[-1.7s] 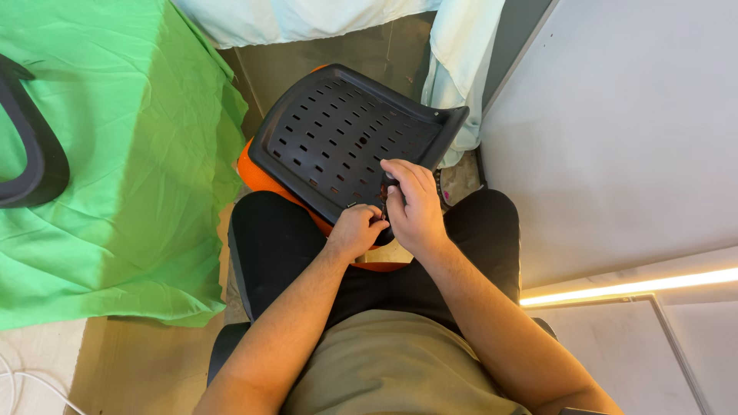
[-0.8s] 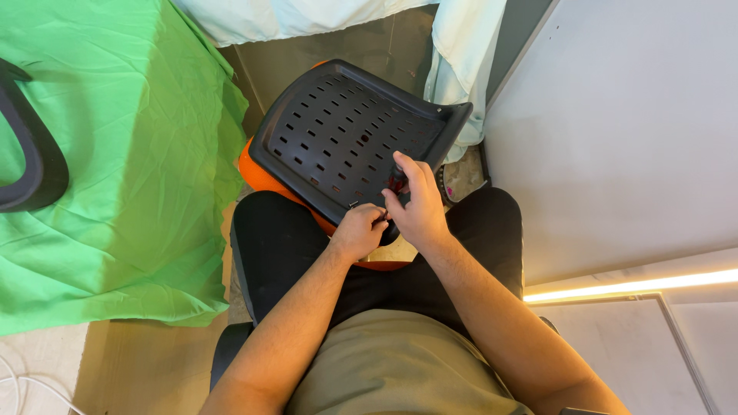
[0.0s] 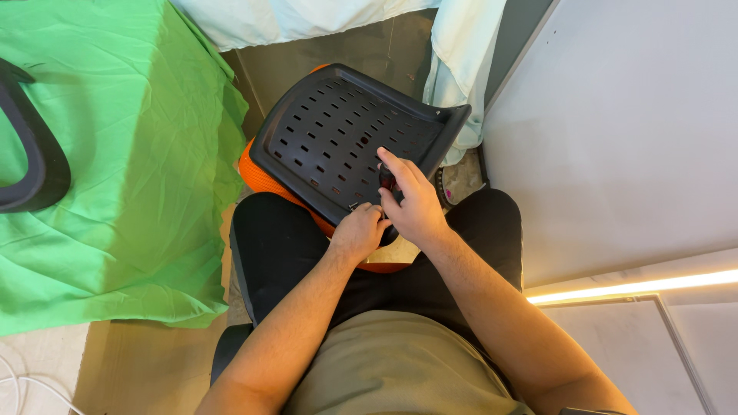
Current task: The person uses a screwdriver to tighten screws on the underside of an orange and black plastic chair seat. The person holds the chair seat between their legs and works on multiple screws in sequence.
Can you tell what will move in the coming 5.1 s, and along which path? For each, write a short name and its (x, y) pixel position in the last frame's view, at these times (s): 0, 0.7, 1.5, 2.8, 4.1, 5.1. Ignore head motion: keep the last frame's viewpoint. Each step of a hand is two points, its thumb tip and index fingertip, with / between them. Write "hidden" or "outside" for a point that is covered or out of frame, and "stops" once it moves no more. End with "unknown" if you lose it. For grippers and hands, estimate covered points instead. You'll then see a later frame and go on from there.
red and black screwdriver: (386, 183) (392, 183) (386, 179) (410, 195) (409, 180) (345, 197)
orange swivel chair seat: (341, 159) (341, 159) (341, 159) (341, 159) (344, 159) (356, 154)
left hand: (389, 222)/(379, 218) (388, 225)/(386, 214) (389, 227)/(382, 223) (407, 235)/(393, 206) (372, 224)/(379, 196) (306, 201)/(305, 186)
right hand: (382, 194)/(381, 152) (385, 190)/(388, 153) (386, 187)/(380, 148) (413, 198)/(428, 188) (417, 192)/(420, 176) (359, 217)/(359, 200)

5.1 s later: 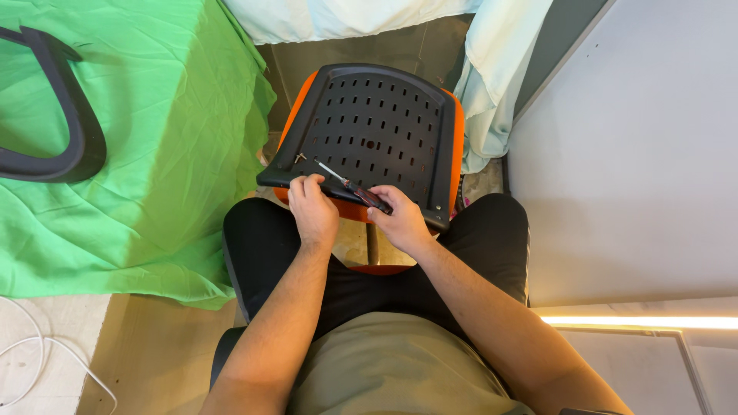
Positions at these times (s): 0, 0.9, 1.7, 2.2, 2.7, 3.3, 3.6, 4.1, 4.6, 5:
red and black screwdriver: (357, 189) (256, 217) (343, 180) (414, 190) hidden hidden hidden hidden hidden hidden
black perforated plastic chair shell: (369, 141) (347, 144) (349, 136) (348, 138) (348, 137) (350, 137) (351, 136) (353, 135) (355, 133) (359, 136)
left hand: (319, 190)/(319, 176) (342, 215)/(349, 184) (367, 203)/(377, 188) (367, 211)/(376, 199) (371, 214)/(378, 208) (373, 215)/(375, 216) (371, 216)/(375, 217) (374, 215)/(374, 217) (377, 207)/(381, 204) (394, 207)/(386, 202)
right hand: (370, 210)/(371, 193) (346, 205)/(345, 197) (398, 199)/(394, 198) (394, 203)/(390, 208) (389, 203)/(391, 207) (384, 212)/(389, 194) (381, 214)/(389, 193) (390, 220)/(390, 204) (400, 217)/(405, 198) (424, 211)/(423, 199)

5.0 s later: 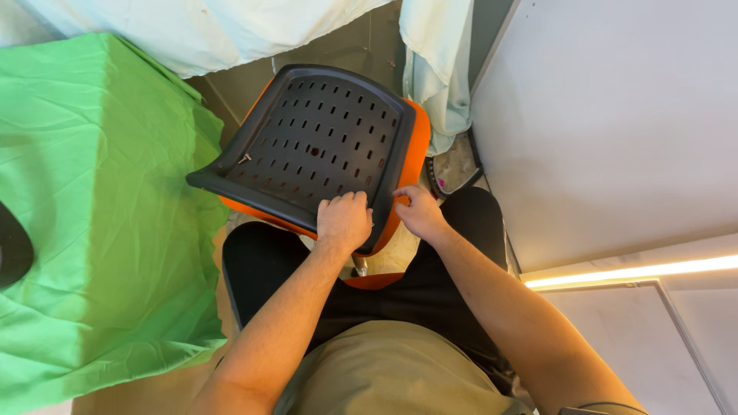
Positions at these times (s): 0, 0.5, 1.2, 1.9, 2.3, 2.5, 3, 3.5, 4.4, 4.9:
red and black screwdriver: hidden hidden (574, 137) (574, 137) (574, 137) (574, 137) (574, 137) (574, 137) (574, 137) (629, 41)
black perforated plastic chair shell: (312, 152) (331, 144) (326, 146) (299, 159) stops
left hand: (369, 212)/(360, 208) (421, 196)/(412, 179) (448, 187)/(443, 165) (452, 186)/(449, 166) (457, 184)/(454, 162) (478, 195)/(475, 160) (479, 168)/(474, 139) (475, 154)/(470, 129) stops
right hand: (401, 207)/(398, 195) (509, 192)/(503, 191) (521, 224)/(521, 219) (521, 218)/(530, 201) (524, 218)/(536, 201) (536, 208)/(552, 188) (571, 183)/(594, 158) (601, 162)/(629, 133) (632, 119)/(659, 99) (619, 116)/(622, 111)

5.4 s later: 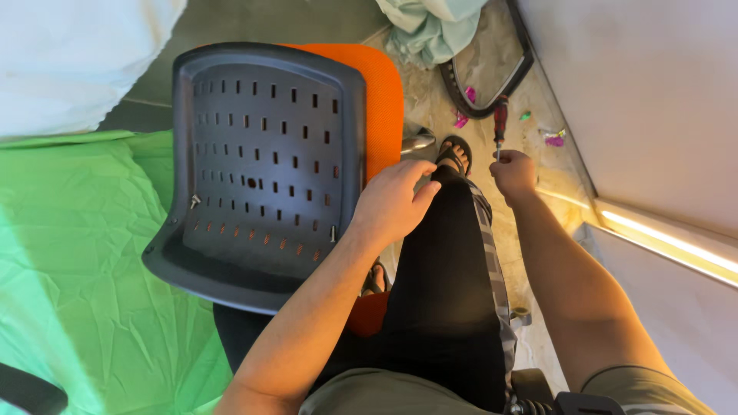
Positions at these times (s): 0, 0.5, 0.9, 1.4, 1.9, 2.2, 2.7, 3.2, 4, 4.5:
red and black screwdriver: (499, 129) (374, 150) (365, 193) (392, 207) (382, 203) (365, 213) (360, 228) (353, 217) (340, 217) (340, 220)
black perforated plastic chair shell: (258, 179) (258, 179) (258, 179) (302, 166) (297, 157) (290, 162) (280, 171) (295, 161) (282, 161) (273, 168)
orange swivel chair seat: (309, 159) (309, 159) (309, 159) (334, 171) (297, 165) stops
left hand: (437, 186)/(431, 170) (395, 191)/(377, 169) (370, 206)/(369, 192) (362, 230)/(352, 215) (362, 226)/(346, 225) (341, 223)/(334, 226) (327, 219)/(322, 209) (300, 222)/(298, 221) (276, 221)/(295, 217) (245, 218)/(269, 209)
right hand: (494, 165)/(495, 154) (386, 196)/(387, 183) (383, 218)/(384, 199) (417, 195)/(414, 192) (389, 201)/(392, 189) (372, 214)/(374, 202) (364, 230)/(365, 213) (363, 215)/(365, 203) (344, 221)/(343, 207) (347, 216)/(347, 202)

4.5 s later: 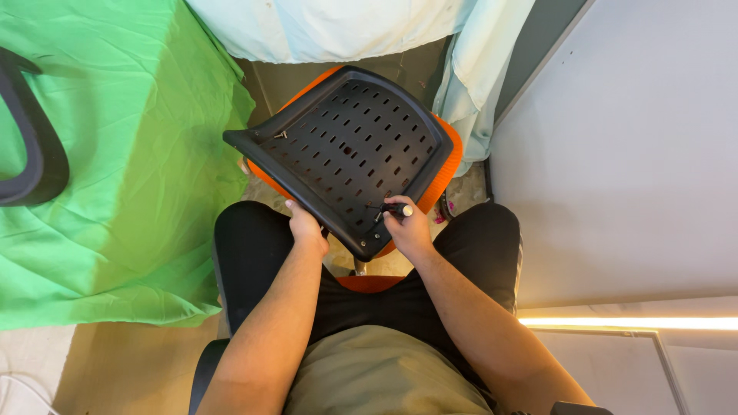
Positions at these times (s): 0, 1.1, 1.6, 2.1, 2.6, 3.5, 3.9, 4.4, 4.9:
red and black screwdriver: (394, 209) (414, 200) (418, 199) (416, 202) (412, 204) (405, 209) (404, 208) (408, 207) (402, 207)
black perforated plastic chair shell: (345, 152) (337, 149) (340, 140) (339, 140) (339, 144) (335, 143) stops
left hand: (289, 203)/(309, 200) (359, 239)/(359, 244) (368, 237)/(367, 237) (357, 245)/(353, 245) (355, 249)/(354, 247) (364, 236)/(364, 235) (365, 236)/(366, 236) (362, 248)/(360, 242) (362, 241)/(360, 238)
right hand: (386, 214)/(387, 202) (403, 200)/(410, 197) (407, 201)/(412, 200) (406, 202)/(411, 201) (402, 204)/(407, 202) (394, 211)/(400, 207) (392, 211)/(399, 207) (397, 207)/(402, 205) (392, 210)/(396, 206)

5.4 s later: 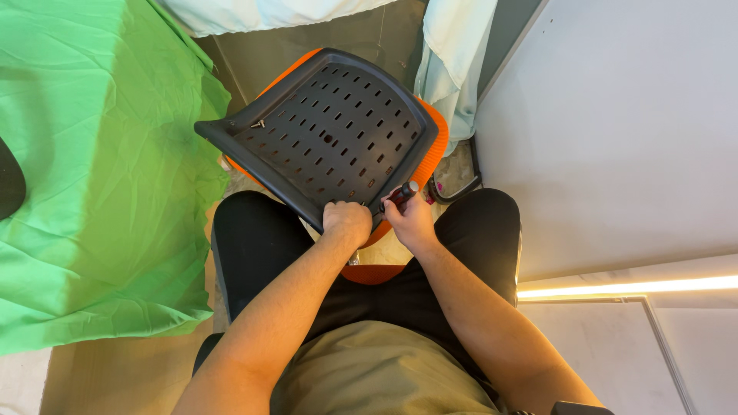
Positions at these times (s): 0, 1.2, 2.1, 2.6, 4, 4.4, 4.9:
red and black screwdriver: (398, 197) (389, 193) (394, 200) (389, 201) (371, 193) stops
left hand: (356, 231)/(357, 227) (353, 226)/(355, 230) (355, 226)/(357, 226) (354, 230)/(356, 228) (366, 210)/(370, 190) (364, 210)/(366, 186) (365, 212)/(364, 193)
right hand: (387, 202)/(391, 195) (384, 200)/(396, 172) (385, 206)/(398, 181) (380, 209)/(389, 185) (377, 194)/(372, 171) (376, 194)/(367, 177) (370, 197)/(364, 180)

